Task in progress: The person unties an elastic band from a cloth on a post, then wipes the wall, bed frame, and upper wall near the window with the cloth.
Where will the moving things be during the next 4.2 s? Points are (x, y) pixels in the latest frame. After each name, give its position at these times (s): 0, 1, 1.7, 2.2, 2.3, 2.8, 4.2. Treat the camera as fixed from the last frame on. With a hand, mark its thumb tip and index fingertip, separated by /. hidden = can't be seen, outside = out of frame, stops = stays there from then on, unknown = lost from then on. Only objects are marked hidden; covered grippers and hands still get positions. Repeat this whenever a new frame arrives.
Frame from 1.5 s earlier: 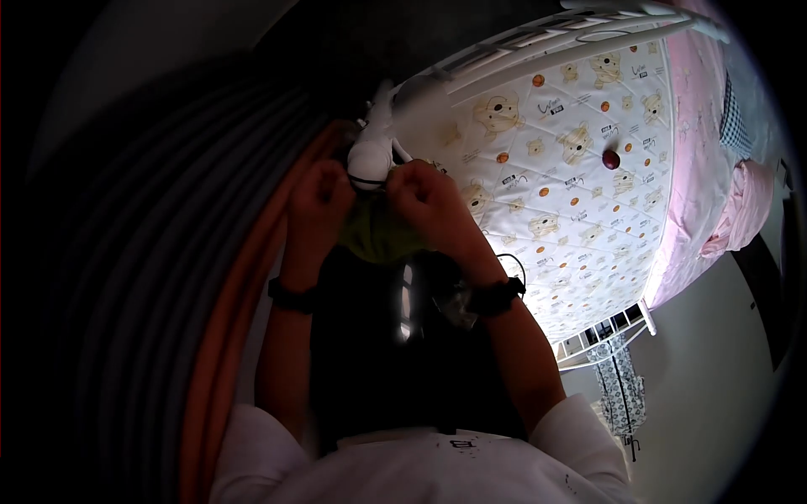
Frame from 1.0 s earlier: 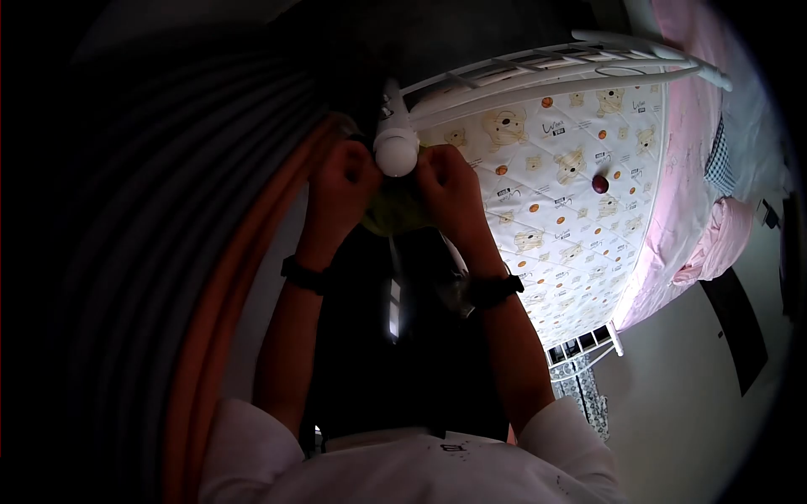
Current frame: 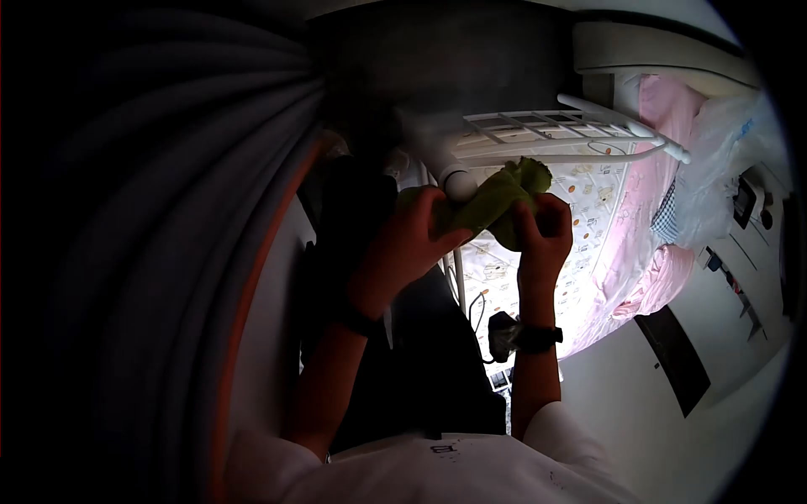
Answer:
green cloth: (494, 202) (439, 228) (427, 219) (455, 247) (472, 256) (550, 258) (491, 186)
left hand: (466, 229)/(444, 196) (453, 235)/(443, 237) (427, 227)/(423, 209) (453, 274)/(444, 263) (468, 290)/(462, 281) (526, 278)/(520, 270) (497, 195)/(491, 177)
right hand: (511, 207)/(527, 196) (434, 160)/(445, 149) (429, 164)/(438, 154) (462, 218)/(461, 210) (482, 235)/(482, 228) (589, 211)/(592, 204) (477, 158)/(474, 140)

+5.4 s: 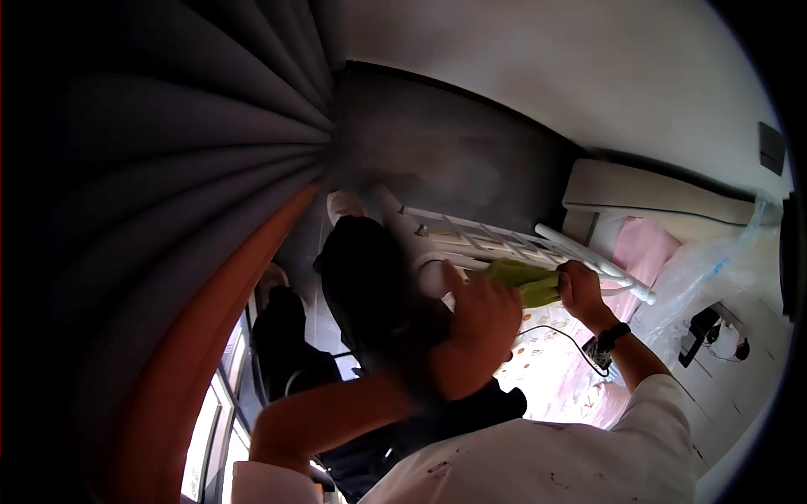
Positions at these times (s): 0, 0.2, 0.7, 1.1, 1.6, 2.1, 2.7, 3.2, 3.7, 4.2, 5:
green cloth: (523, 282) (520, 282) (539, 289) (519, 288) (522, 288) (513, 288) (550, 348) (567, 480) (492, 450) (468, 357) (455, 337)
left hand: (499, 311)/(495, 301) (527, 327)/(524, 307) (503, 302)/(506, 296) (474, 276)/(470, 267) (471, 293)/(479, 283) (454, 307)/(469, 308) (516, 391)/(506, 385) (524, 495)/(523, 483) outside (437, 381)/(431, 367) (412, 337)/(415, 307)
right hand: (560, 276)/(559, 277) (560, 275)/(562, 279) (559, 275)/(561, 280) (558, 275)/(561, 280) (557, 276)/(562, 283) (563, 279)/(568, 285) (577, 311)/(586, 309) (622, 482)/(625, 488) (534, 446)/(520, 467) (468, 325)/(444, 284) (450, 316)/(448, 308)

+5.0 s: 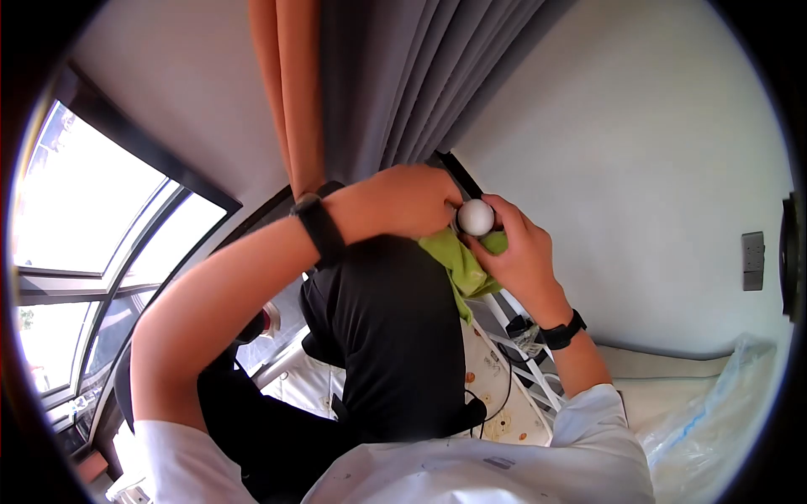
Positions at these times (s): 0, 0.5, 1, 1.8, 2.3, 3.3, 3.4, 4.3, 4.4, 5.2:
green cloth: (462, 262) (456, 249) (453, 246) (457, 262) (460, 262) (474, 273) (475, 270) (477, 266) (476, 267) (471, 262)
black elastic band: (458, 223) (463, 216) (476, 232) (462, 230) (478, 232) (494, 221) (494, 220) (489, 214) (481, 208) (488, 221)
left hand: (444, 204)/(455, 197) (443, 207)/(446, 221) (449, 200)/(448, 215) (447, 201)/(452, 212) (449, 198)/(456, 196) (494, 230)/(491, 214) (491, 231)/(489, 212) (482, 223)/(491, 194) (481, 222)/(486, 194) (472, 195)/(467, 190)
right hand: (470, 236)/(487, 200) (476, 236)/(489, 204) (480, 236)/(499, 195) (492, 227)/(493, 207) (493, 231)/(512, 225) (503, 228)/(524, 228) (502, 224)/(517, 224) (498, 223)/(499, 220) (497, 223)/(499, 219) (492, 231)/(496, 217)

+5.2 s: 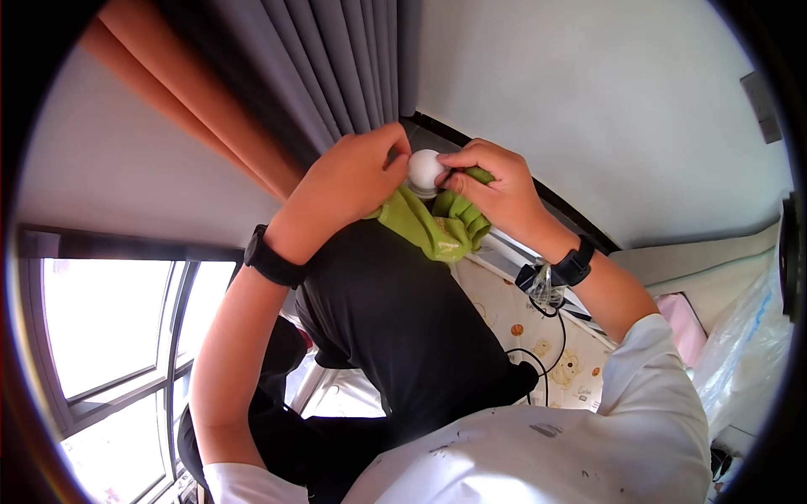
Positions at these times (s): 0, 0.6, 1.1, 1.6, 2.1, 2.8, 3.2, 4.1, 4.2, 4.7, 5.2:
green cloth: (438, 224) (440, 230) (384, 289) (193, 432) (206, 414) (242, 377) (181, 419) (187, 379) (176, 382) (178, 391) (182, 404)
black elastic band: (440, 174) (451, 182) (370, 181) (96, 387) (143, 371) (161, 333) (121, 395) (147, 357) (140, 363) (137, 374) (142, 388)
left hand: (406, 157)/(401, 153) (420, 182)/(415, 174) (350, 252)/(344, 235) (88, 368)/(99, 359) (130, 379)/(143, 377) (153, 369)/(151, 351) (124, 419)/(116, 415) (153, 372)/(153, 367) (134, 375)/(134, 372) (124, 380)/(123, 374) (117, 392)/(107, 369)
right hand: (446, 182)/(444, 167) (449, 177)/(455, 168) (356, 160)/(373, 139) (109, 420)/(100, 401) (154, 371)/(170, 373) (182, 322)/(191, 321) (124, 376)/(126, 379) (151, 353)/(147, 344) (147, 356)/(145, 343) (144, 374)/(148, 362) (158, 392)/(161, 384)

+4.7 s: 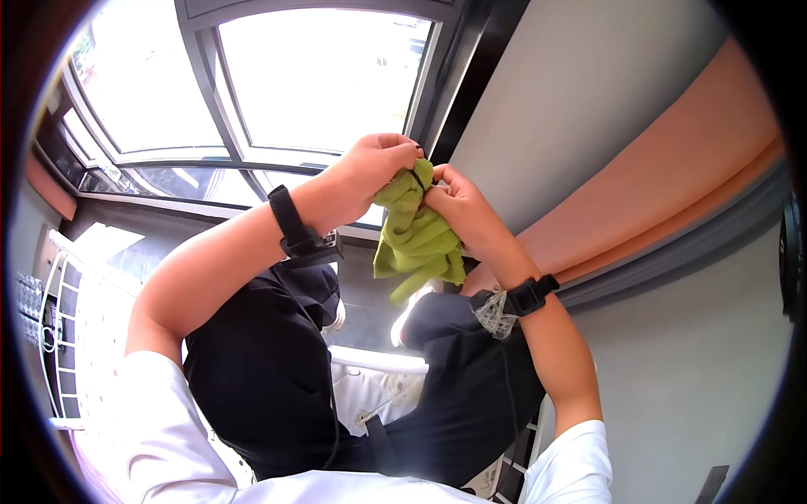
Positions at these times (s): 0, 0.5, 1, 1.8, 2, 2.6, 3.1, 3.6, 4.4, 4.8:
green cloth: (415, 234) (403, 241) (449, 211) (463, 132) (451, 134) (472, 168) (476, 63) (495, 41) (480, 125) (511, 233)
black elastic band: (420, 176) (412, 182) (462, 170) (484, 78) (486, 92) (526, 104) (516, 86) (502, 65) (560, 131) (627, 316)
left hand: (420, 159)/(423, 157) (414, 148)/(421, 131) (434, 171)/(448, 160) (458, 77)/(455, 72) (467, 85)/(463, 84) (452, 202)/(445, 196) (476, 76)/(483, 77) (478, 49)/(488, 51) (474, 80)/(482, 91) (532, 197)/(538, 201)
right hand: (424, 188)/(418, 186) (405, 206)/(394, 202) (463, 177)/(467, 173) (498, 71)/(488, 81) (495, 84)/(490, 90) (517, 104)/(506, 111) (493, 75)/(498, 71) (484, 84)/(491, 71) (532, 134)/(539, 137) (614, 314)/(619, 322)

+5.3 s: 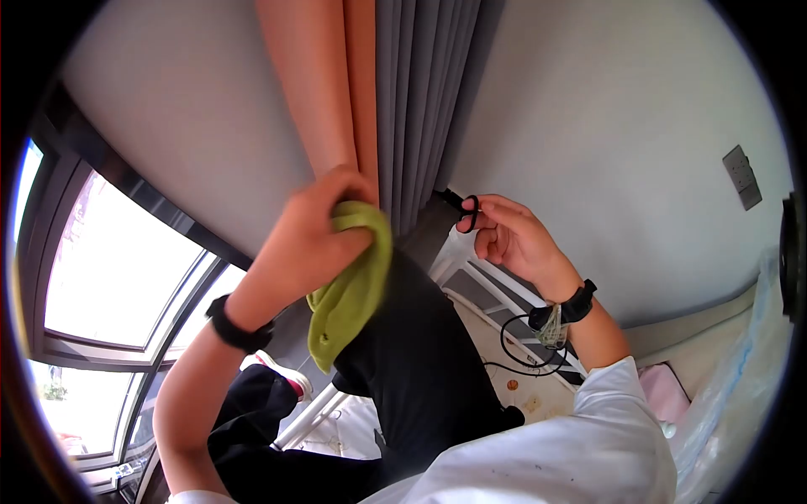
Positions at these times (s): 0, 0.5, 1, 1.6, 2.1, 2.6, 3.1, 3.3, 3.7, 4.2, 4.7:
green cloth: (351, 283) (384, 283) (378, 294) (308, 283) (132, 182) (171, 220) (158, 216) (143, 209) (154, 232) stops
black elastic band: (469, 213) (476, 225) (456, 243) stops
left hand: (356, 231)/(361, 200) (413, 234)/(419, 218) (402, 247)/(409, 229) (277, 215)/(279, 193) (94, 198)/(102, 187) (150, 217)/(164, 212) (145, 224)/(154, 237) (126, 227)/(140, 227) (144, 220)/(156, 214) (166, 217)/(170, 209) (165, 220)/(171, 211)
right hand: (491, 204)/(470, 208) (487, 228)/(467, 208) (471, 251)/(461, 232) (314, 294)/(285, 233) (150, 150)/(150, 118) (172, 198)/(179, 176) (146, 176)/(135, 164) (135, 173)/(123, 162) (146, 207)/(134, 196) (148, 204)/(142, 196) (154, 212)/(149, 204)

